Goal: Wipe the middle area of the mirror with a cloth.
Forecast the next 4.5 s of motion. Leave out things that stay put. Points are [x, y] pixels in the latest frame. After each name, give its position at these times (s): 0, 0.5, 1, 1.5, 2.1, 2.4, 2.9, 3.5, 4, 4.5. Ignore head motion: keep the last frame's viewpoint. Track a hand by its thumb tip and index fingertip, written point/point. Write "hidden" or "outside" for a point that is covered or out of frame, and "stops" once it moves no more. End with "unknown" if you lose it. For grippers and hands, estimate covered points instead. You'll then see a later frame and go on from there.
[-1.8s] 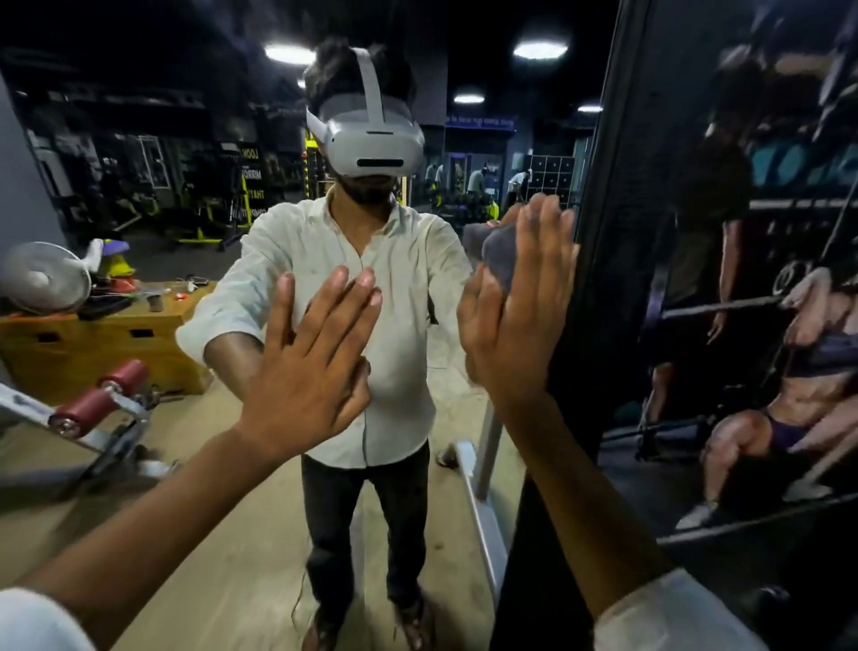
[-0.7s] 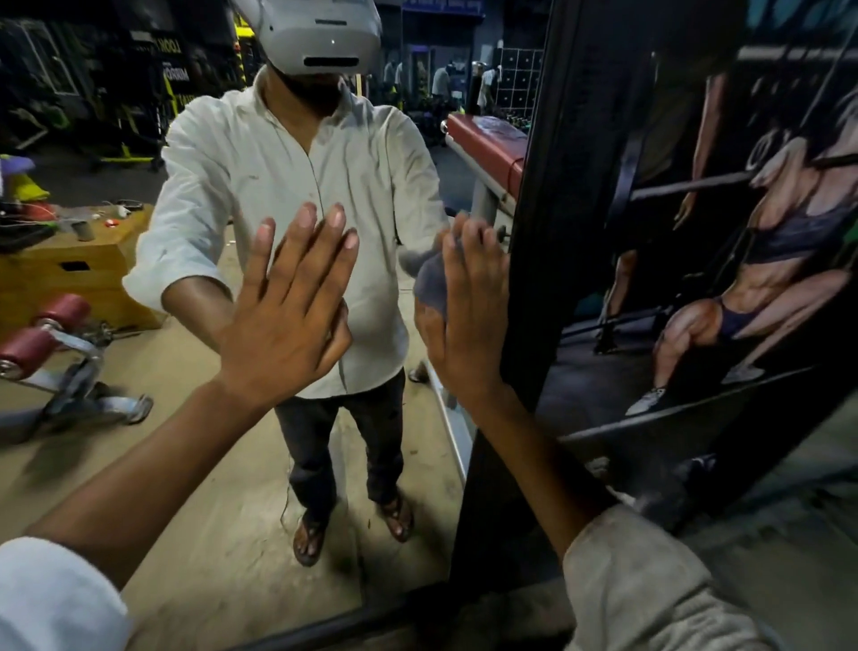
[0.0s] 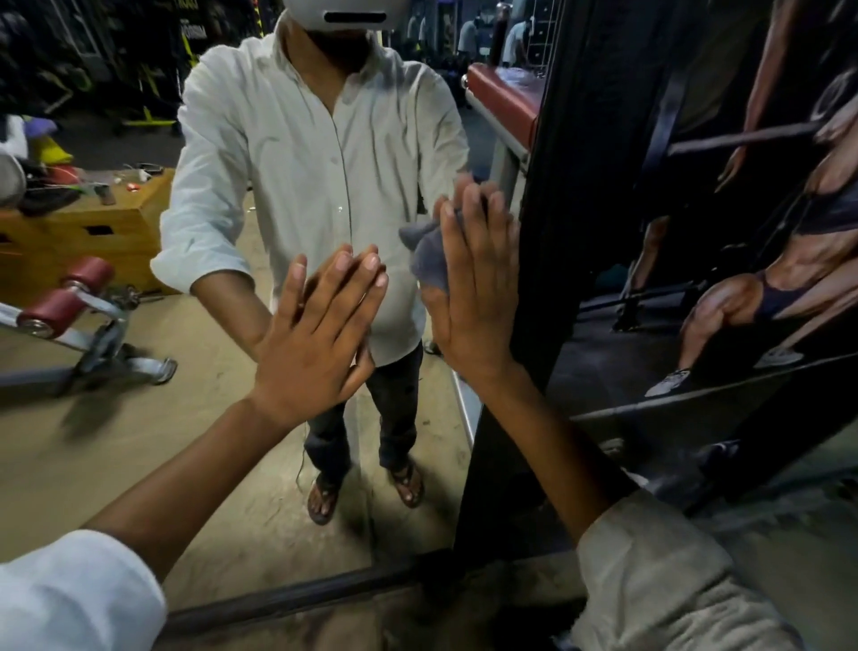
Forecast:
small blue-grey cloth: [444, 258] [446, 363] [408, 406] [301, 356] [211, 325] [263, 399] [193, 431] [102, 385] outside outside
left hand: [358, 325]/[368, 264] [362, 333]/[369, 268] [250, 387]/[217, 318] [203, 403]/[166, 331] [154, 401]/[114, 325] [85, 409]/[37, 328] [53, 404]/outside [13, 415]/outside outside outside
right hand: [436, 265]/[469, 202] [451, 366]/[442, 321] [392, 434]/[357, 412] [292, 374]/[246, 338] [216, 338]/[161, 289] [269, 408]/[210, 390] [189, 454]/[124, 435] [97, 410]/[23, 382] [11, 273]/outside outside

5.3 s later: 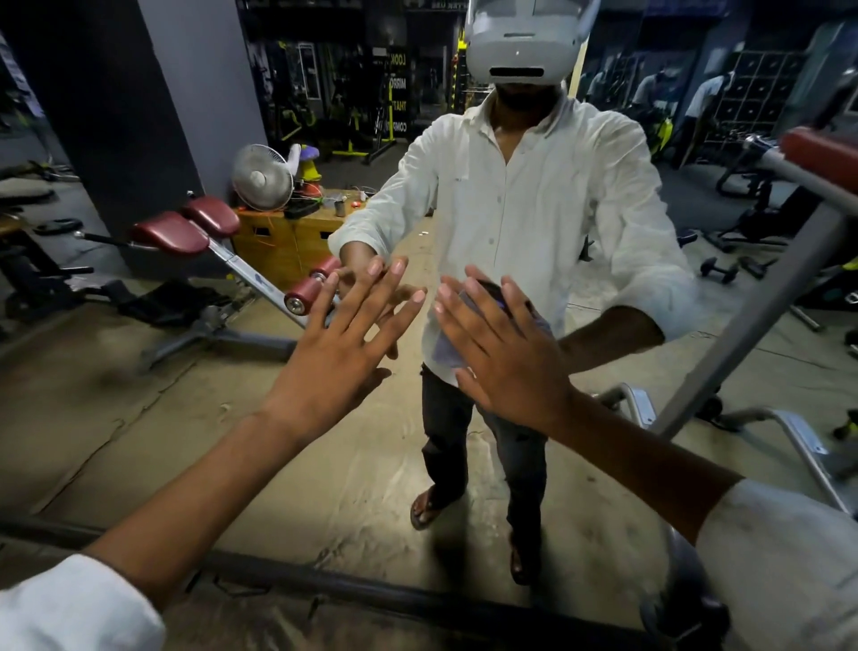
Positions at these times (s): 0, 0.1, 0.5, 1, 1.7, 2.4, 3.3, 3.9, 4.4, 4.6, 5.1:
small blue-grey cloth: [488, 325] [479, 338] [481, 351] [467, 333] [438, 408] [412, 438] [327, 277] [280, 295] [283, 406] [222, 261] [253, 404]
left hand: [383, 365]/[411, 283] [381, 365]/[410, 282] [387, 363]/[411, 282] [377, 356]/[380, 274] [353, 351]/[342, 268] [333, 344]/[328, 265] [220, 344]/[223, 275] [181, 334]/[148, 257] [174, 334]/[156, 262] [170, 334]/[143, 262] [151, 339]/[118, 269]
right hand: [451, 353]/[444, 299] [442, 375]/[442, 310] [458, 368]/[441, 335] [452, 342]/[429, 304] [434, 432]/[398, 412] [411, 464]/[376, 444] [309, 291]/[286, 257] [264, 314]/[242, 285] [279, 423]/[245, 405] [217, 276]/[179, 240] [242, 431]/[214, 407]

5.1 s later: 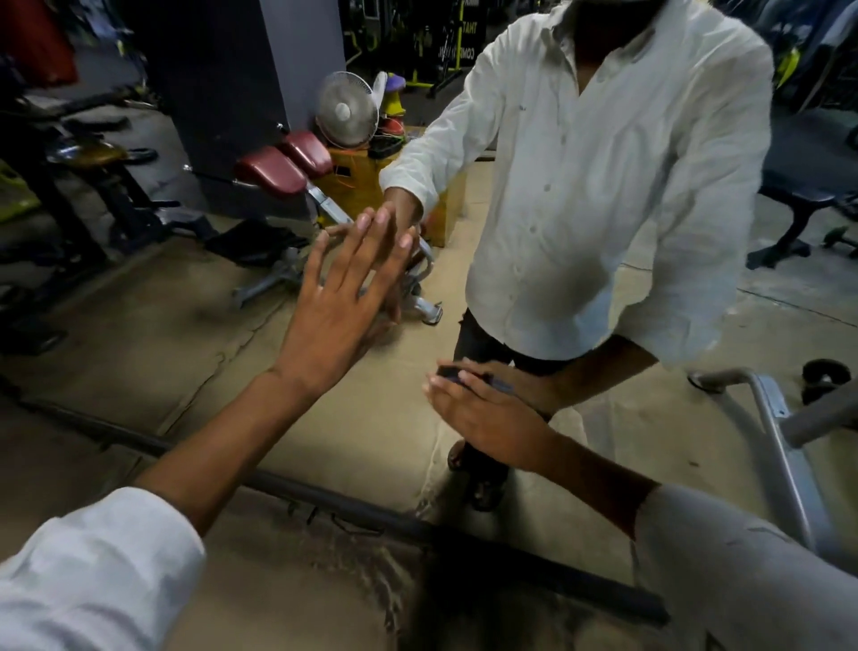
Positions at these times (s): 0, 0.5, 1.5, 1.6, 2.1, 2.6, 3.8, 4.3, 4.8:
small blue-grey cloth: [472, 385] [424, 336] [392, 286] [396, 285] [423, 338] [379, 356] [321, 373] [303, 354] [195, 253]
left hand: [392, 309]/[393, 230] [355, 297]/[341, 221] [280, 288]/[276, 223] [281, 286]/[275, 223] [278, 291]/[269, 223] [281, 301]/[266, 227] [220, 301]/[224, 258] [190, 302]/[191, 246] [129, 281]/[112, 218]
right hand: [459, 412]/[432, 384] [409, 365]/[381, 336] [379, 312]/[345, 276] [390, 311]/[355, 280] [415, 363]/[380, 339] [366, 380]/[348, 362] [326, 396]/[302, 382] [289, 377]/[280, 361] [182, 271]/[156, 255]

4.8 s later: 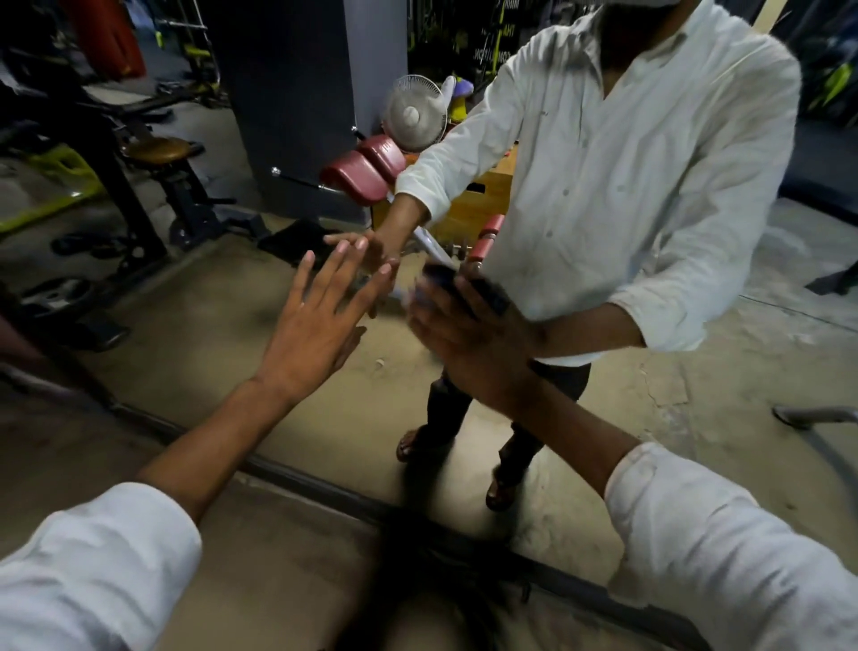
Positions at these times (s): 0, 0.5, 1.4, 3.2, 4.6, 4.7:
small blue-grey cloth: [457, 299] [394, 272] [351, 368] [190, 228] [246, 334] [227, 324]
left hand: [356, 320]/[377, 258] [302, 314]/[317, 264] [261, 304]/[256, 237] [148, 244]/[130, 195] [146, 243]/[129, 192] [128, 241]/[122, 193]
right hand: [441, 318]/[414, 299] [381, 298]/[355, 275] [351, 393]/[322, 372] [178, 259]/[136, 231] [248, 364]/[230, 349] [222, 351]/[211, 339]

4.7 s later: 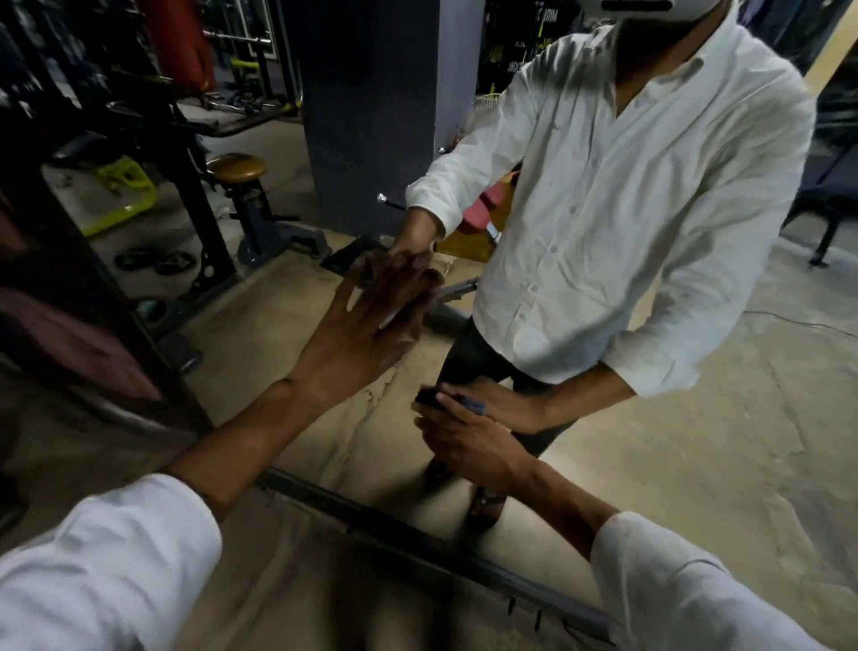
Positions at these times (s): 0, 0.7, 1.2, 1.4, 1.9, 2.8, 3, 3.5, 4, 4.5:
small blue-grey cloth: [450, 405] [380, 385] [331, 371] [306, 285] [298, 322] [217, 298] [192, 276] [135, 247] [130, 276] [120, 256]
left hand: [414, 330]/[428, 276] [281, 303]/[271, 234] [228, 286]/[243, 239] [224, 287]/[238, 241] [189, 273]/[190, 234] [137, 261]/[128, 222] [114, 254]/[105, 219] [78, 258]/[48, 201] [70, 272]/[58, 226] [101, 289]/[67, 233]

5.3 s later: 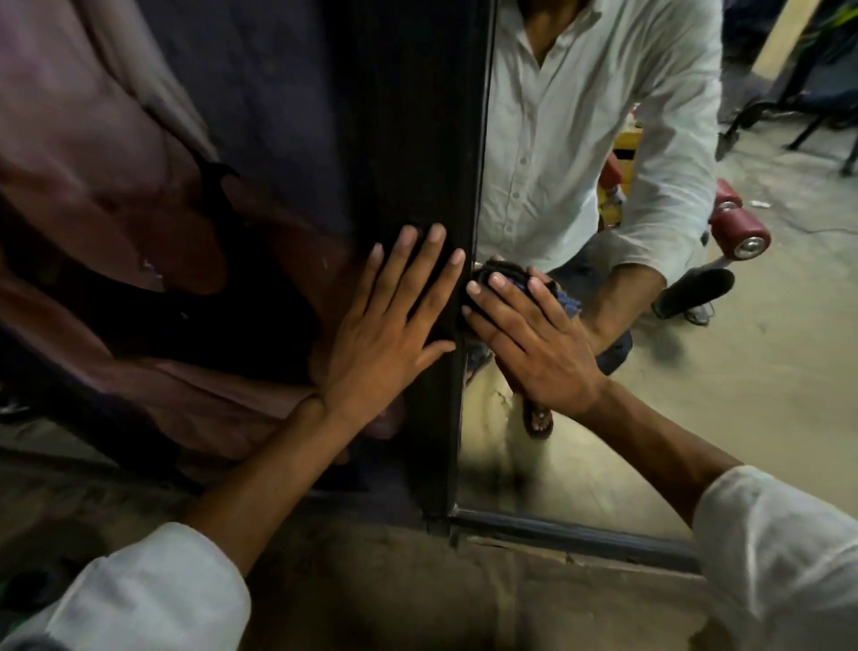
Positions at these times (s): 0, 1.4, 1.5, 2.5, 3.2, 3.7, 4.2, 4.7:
small blue-grey cloth: [523, 298] [493, 299] [484, 294] [507, 379] [492, 383] [486, 411] [481, 460] [486, 344]
left hand: [453, 343]/[448, 250] [457, 362]/[443, 321] [454, 362]/[443, 321] [448, 378]/[451, 342] [445, 372]/[445, 344] [445, 377]/[441, 350] [443, 379]/[440, 351] [449, 332]/[435, 290]
right hand: [502, 322]/[477, 289] [491, 302]/[491, 262] [478, 299]/[485, 257] [503, 391]/[492, 356] [493, 385]/[494, 362] [489, 413]/[488, 393] [480, 465]/[458, 451] [476, 346]/[466, 316]

